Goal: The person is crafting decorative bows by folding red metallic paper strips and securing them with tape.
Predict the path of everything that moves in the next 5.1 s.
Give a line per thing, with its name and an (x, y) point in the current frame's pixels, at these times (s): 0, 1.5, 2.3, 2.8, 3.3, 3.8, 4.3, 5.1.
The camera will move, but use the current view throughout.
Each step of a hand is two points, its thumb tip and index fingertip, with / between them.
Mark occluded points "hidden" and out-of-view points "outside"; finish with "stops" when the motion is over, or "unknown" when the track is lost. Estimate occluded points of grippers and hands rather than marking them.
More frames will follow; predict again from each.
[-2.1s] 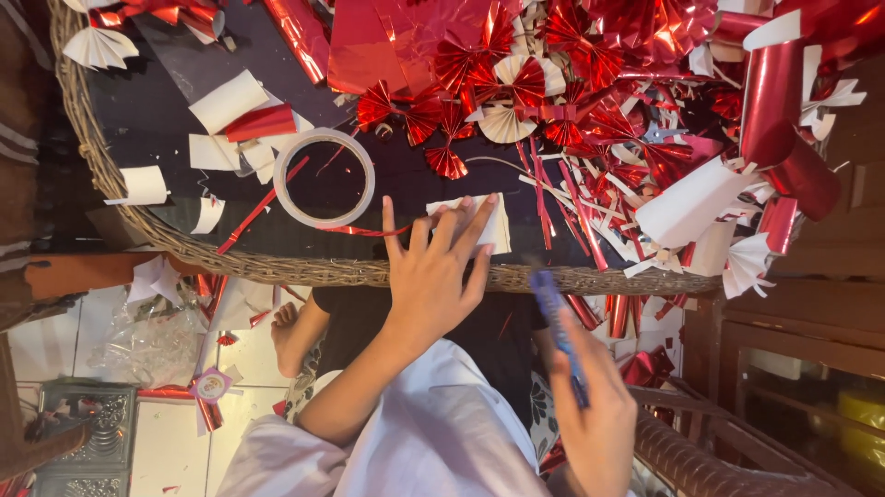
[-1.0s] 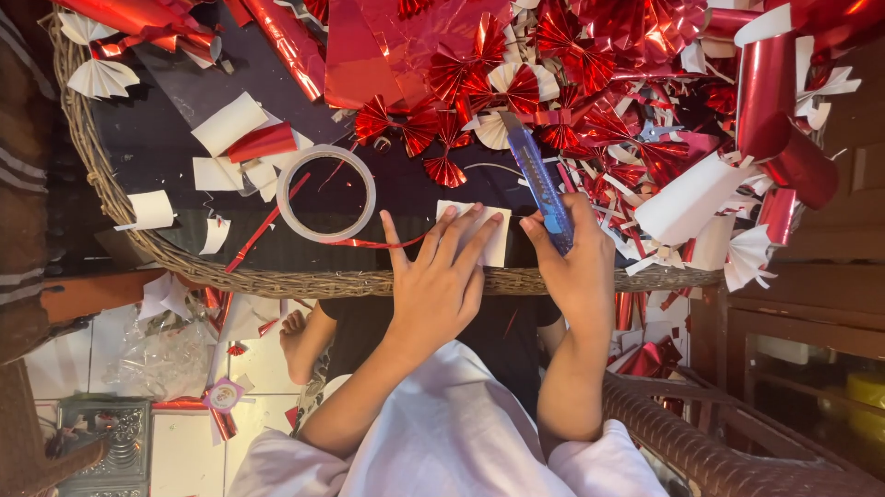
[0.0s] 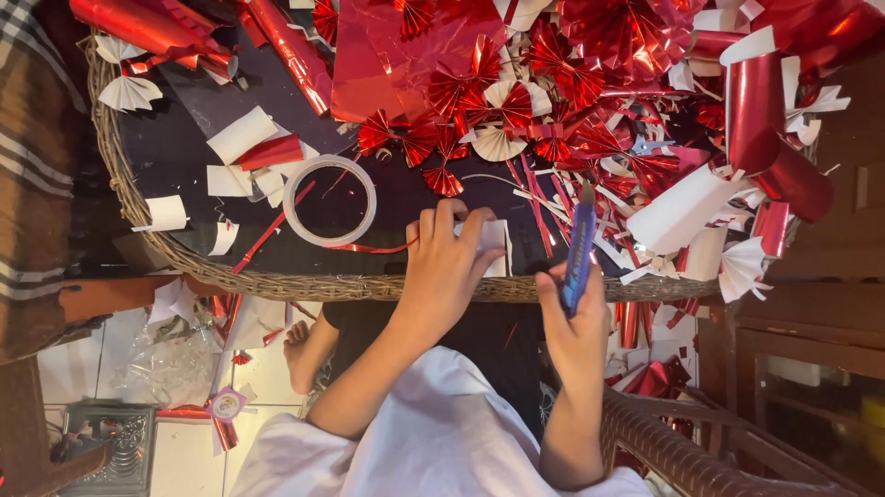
blue utility knife: (579, 248) (562, 355) (570, 380) (573, 374) (572, 370) (569, 369) (569, 368) (559, 360)
white-backed red foil paper piece: (483, 247) (537, 352) (539, 372) (534, 365) (531, 366) (528, 365) (524, 364) (512, 346)
left hand: (497, 253)/(487, 221) (577, 337)/(566, 323) (580, 365)/(569, 347) (579, 366)/(565, 341) (577, 365)/(561, 342) (573, 365)/(558, 342) (571, 366)/(552, 344) (559, 348)/(543, 329)
right hand: (545, 280)/(555, 278) (562, 363)/(565, 322) (574, 379)/(555, 343) (577, 374)/(554, 333) (573, 375)/(554, 334) (568, 374)/(553, 331) (564, 376)/(553, 333) (550, 357)/(530, 342)

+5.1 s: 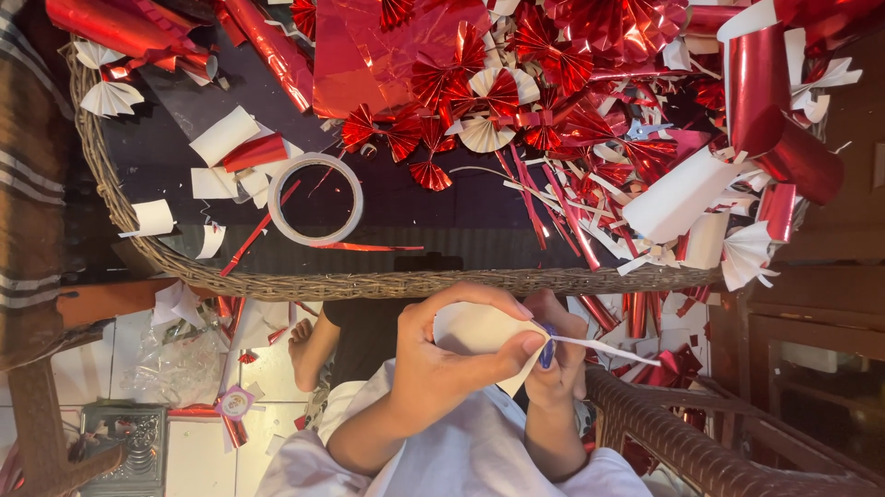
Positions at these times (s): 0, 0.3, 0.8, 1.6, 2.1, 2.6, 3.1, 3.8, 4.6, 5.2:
blue utility knife: (548, 351) (596, 327) (627, 312) (588, 311) (549, 368) (551, 372) (554, 370) (566, 367) (614, 283) (574, 339)
white-backed red foil paper piece: (491, 338) (482, 328) (478, 332) (466, 341) (484, 358) (492, 359) (491, 360) (499, 368) (501, 296) (505, 351)
left hand: (539, 339)/(522, 319) (527, 325)/(511, 306) (522, 327)/(509, 307) (515, 355)/(496, 328) (529, 373)/(519, 345) (533, 376)/(525, 348) (532, 376)/(522, 348) (539, 384)/(530, 356) (479, 308)/(464, 306) (522, 333)/(490, 334)
right hand: (536, 348)/(521, 333) (613, 372)/(553, 299) (536, 319)/(533, 306) (633, 349)/(545, 321) (547, 427)/(529, 358) (548, 422)/(535, 359) (538, 422)/(532, 357) (553, 420)/(539, 351) (563, 288)/(554, 287) (577, 368)/(542, 322)

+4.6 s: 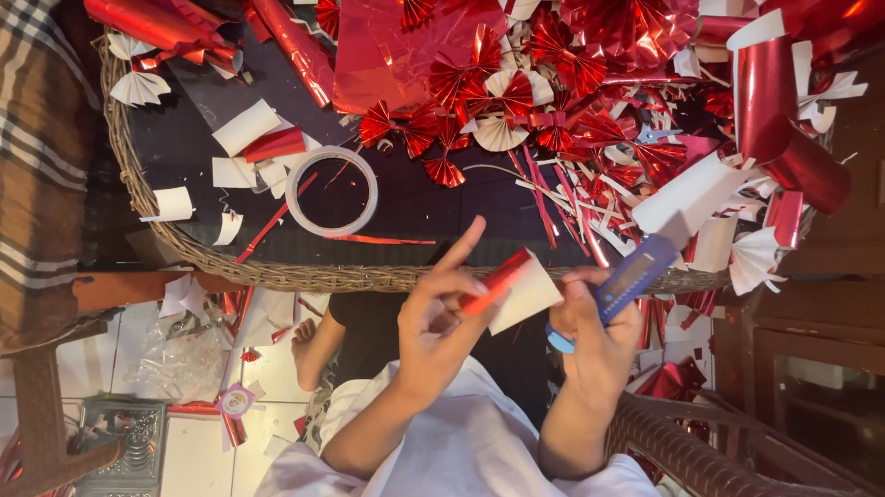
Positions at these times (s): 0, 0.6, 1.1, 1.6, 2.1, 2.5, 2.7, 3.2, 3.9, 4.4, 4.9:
blue utility knife: (625, 282) (585, 336) (571, 353) (571, 360) (573, 356) (575, 355) (586, 351) (632, 350) (535, 260) (542, 254) (516, 225)
white-backed red foil paper piece: (514, 290) (517, 344) (505, 360) (517, 352) (521, 358) (524, 361) (529, 364) (513, 349) (479, 250) (474, 214) (475, 207)
left hand: (494, 299)/(480, 295) (537, 323)/(504, 323) (551, 340)/(497, 325) (555, 365)/(526, 330) (555, 361)/(516, 350) (559, 362)/(513, 352) (564, 367)/(514, 356) (551, 361)/(497, 328) (471, 276)/(463, 268) (467, 235)/(470, 197) (493, 228)/(479, 180)
right hand: (574, 286)/(565, 284) (587, 363)/(552, 320) (566, 375)/(551, 341) (563, 380)/(551, 347) (564, 378)/(553, 342) (566, 378)/(555, 341) (581, 372)/(561, 340) (577, 366)/(556, 331) (524, 258)/(528, 282) (531, 278)/(542, 236) (518, 255)/(519, 190)

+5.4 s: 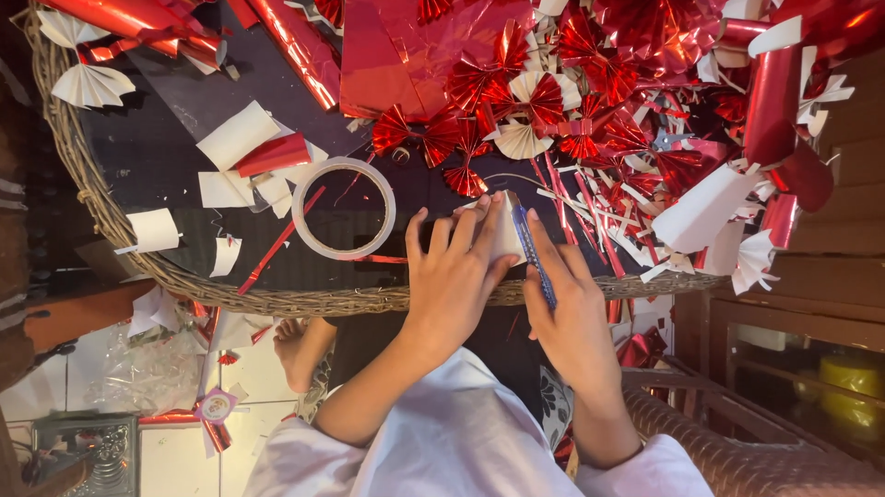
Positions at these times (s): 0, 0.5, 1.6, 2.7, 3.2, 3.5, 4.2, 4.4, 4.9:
blue utility knife: (532, 250) (530, 248) (529, 252) (533, 267) (534, 272) (539, 282) (552, 320) (567, 338) (578, 223)
white-backed red foil paper piece: (491, 232) (491, 232) (489, 231) (489, 230) (488, 232) (489, 231) (493, 233) (496, 235) (497, 251)
left hand: (514, 254)/(499, 202) (515, 251)/(501, 198) (515, 258)/(499, 201) (514, 260)/(499, 202) (512, 260)/(497, 202) (511, 259)/(499, 201) (516, 257)/(499, 197) (513, 260)/(502, 199) (502, 277)/(518, 222)
right hand: (540, 278)/(535, 220) (538, 275)/(531, 219) (538, 285)/(532, 229) (540, 297)/(535, 240) (541, 301)/(536, 247) (543, 311)/(540, 256) (559, 347)/(555, 285) (573, 365)/(565, 302) (524, 253)/(545, 233)

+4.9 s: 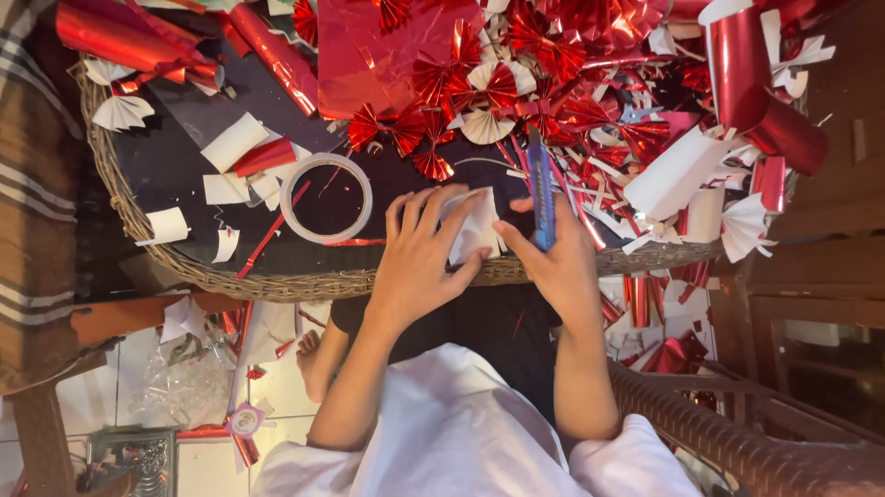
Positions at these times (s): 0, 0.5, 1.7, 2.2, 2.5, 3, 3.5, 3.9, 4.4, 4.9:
blue utility knife: (541, 191) (555, 200) hidden (570, 364) hidden hidden hidden hidden hidden hidden
white-backed red foil paper piece: (470, 226) (485, 244) (514, 360) (529, 383) (536, 397) (541, 410) (542, 408) (541, 401) (532, 385) (538, 385)
left hand: (479, 252)/(484, 196) (474, 237)/(498, 234) (533, 347)/(528, 308) (548, 373)/(543, 334) (556, 383)/(554, 347) (562, 396)/(573, 370) (562, 397)/(569, 362) (562, 391)/(570, 358) (555, 376)/(558, 352) (565, 381)/(567, 356)
right hand: (492, 223)/(514, 205) (501, 240)/(523, 226) (555, 340)/(537, 313) (546, 334)/(539, 324) (542, 336)/(540, 334) (534, 345)/(542, 354) (544, 330)/(547, 350) (550, 335)/(546, 353) (554, 329)/(540, 341) (555, 340)/(548, 344)

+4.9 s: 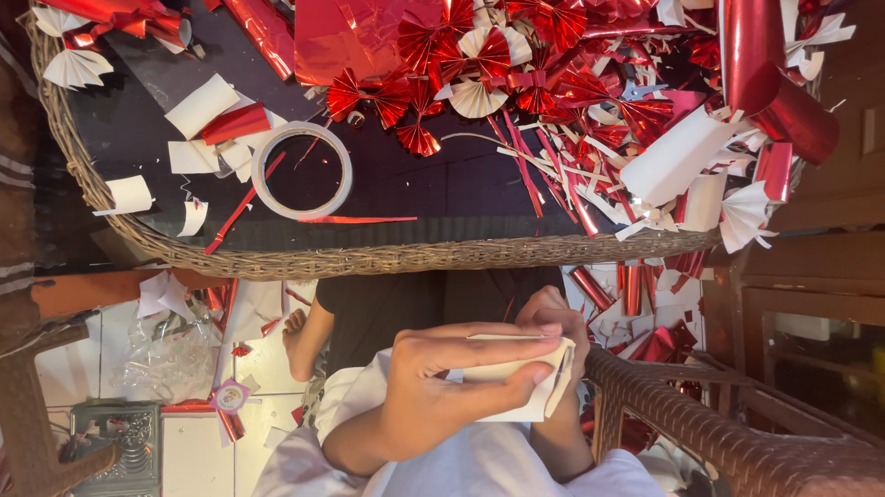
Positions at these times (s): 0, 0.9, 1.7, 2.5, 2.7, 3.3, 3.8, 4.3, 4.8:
blue utility knife: hidden (557, 225) (544, 253) (545, 307) (546, 317) (555, 334) (558, 338) (565, 339) (590, 263)
white-backed red foil paper piece: (516, 377) (484, 272) (462, 226) (489, 324) (489, 336) (497, 353) (502, 363) (509, 370) (500, 272)
left hand: (545, 373)/(549, 347) (503, 275)/(491, 221) (465, 226)/(471, 195) (518, 319)/(517, 281) (519, 334)/(517, 294) (529, 357)/(528, 314) (536, 372)/(534, 328) (540, 376)/(541, 331) (495, 301)/(499, 217)
right hand: (540, 328)/(533, 332) (572, 230)/(527, 230) (552, 265)/(529, 241) (549, 324)/(529, 284) (550, 333)/(529, 294) (555, 349)/(539, 306) (560, 355)/(544, 308) (569, 354)/(546, 309) (552, 281)/(546, 244)

